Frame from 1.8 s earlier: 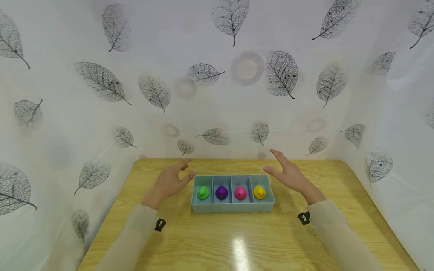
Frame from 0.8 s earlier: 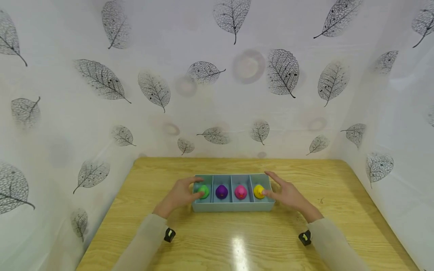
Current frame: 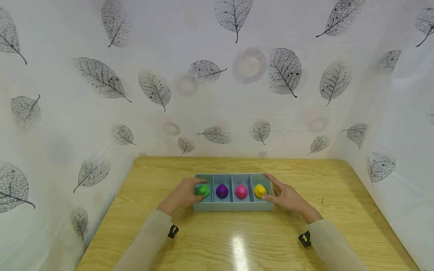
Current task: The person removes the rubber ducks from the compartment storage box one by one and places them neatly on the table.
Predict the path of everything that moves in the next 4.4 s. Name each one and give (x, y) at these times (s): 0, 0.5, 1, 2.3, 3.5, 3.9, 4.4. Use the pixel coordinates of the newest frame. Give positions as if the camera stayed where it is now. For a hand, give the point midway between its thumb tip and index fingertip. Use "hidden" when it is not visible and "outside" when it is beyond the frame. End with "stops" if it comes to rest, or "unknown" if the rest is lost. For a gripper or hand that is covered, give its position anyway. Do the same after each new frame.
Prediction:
green rubber duck: (203, 191) (204, 191) (204, 191) (205, 190) (185, 173) (180, 180) (177, 186)
left hand: (204, 191) (204, 192) (206, 191) (208, 191) (186, 173) (180, 180) (177, 187)

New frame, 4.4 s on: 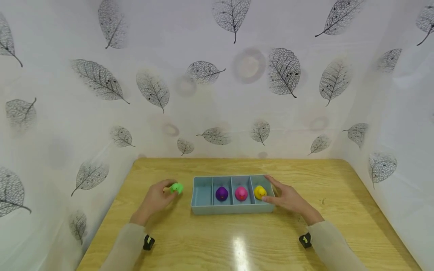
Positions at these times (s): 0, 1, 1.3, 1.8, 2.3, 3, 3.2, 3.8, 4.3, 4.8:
left hand: (176, 188) (174, 195) (174, 194) (174, 193) (173, 193) (182, 183) (188, 181) (205, 181) (216, 187) (220, 191)

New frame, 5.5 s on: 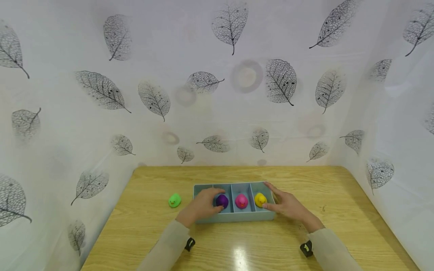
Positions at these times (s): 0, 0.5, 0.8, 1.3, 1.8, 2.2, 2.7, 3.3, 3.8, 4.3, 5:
purple rubber duck: (222, 201) (222, 201) (222, 201) (222, 201) (223, 201) (224, 201) (223, 198) (217, 193) (210, 187) (202, 186) (188, 186)
left hand: (224, 201) (224, 202) (224, 202) (224, 202) (225, 204) (226, 204) (225, 201) (219, 194) (212, 188) (204, 186) (190, 186)

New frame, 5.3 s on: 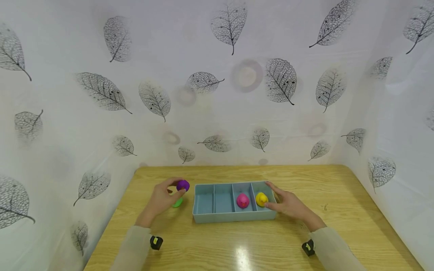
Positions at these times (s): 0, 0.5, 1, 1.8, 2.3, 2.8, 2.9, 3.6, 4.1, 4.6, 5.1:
purple rubber duck: (182, 186) (174, 187) (167, 188) (161, 191) (161, 195) (162, 197) stops
left hand: (184, 186) (175, 187) (167, 187) (160, 191) (159, 195) (160, 198) (160, 198) (160, 200) (159, 199) (161, 199) (168, 187)

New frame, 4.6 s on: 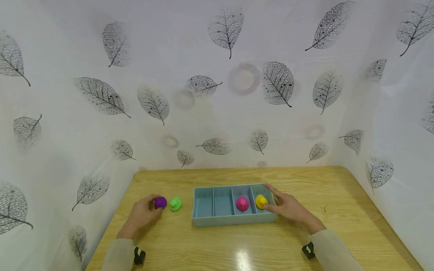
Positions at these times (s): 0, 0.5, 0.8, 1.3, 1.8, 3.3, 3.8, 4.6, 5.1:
left hand: (160, 203) (167, 190) (179, 187) (196, 187) (212, 189) (241, 199) (244, 201) stops

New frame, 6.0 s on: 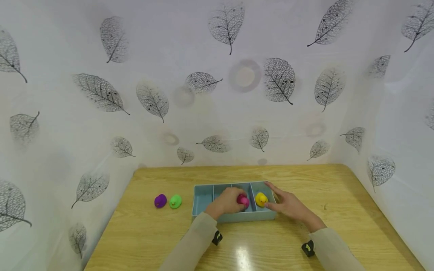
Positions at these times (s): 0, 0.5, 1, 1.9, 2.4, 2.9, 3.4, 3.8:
pink rubber duck: (243, 201) (243, 201) (244, 200) (238, 188) (231, 185) (221, 182) (202, 181) (193, 182)
left hand: (246, 203) (245, 204) (246, 202) (241, 191) (234, 186) (224, 183) (205, 182) (196, 183)

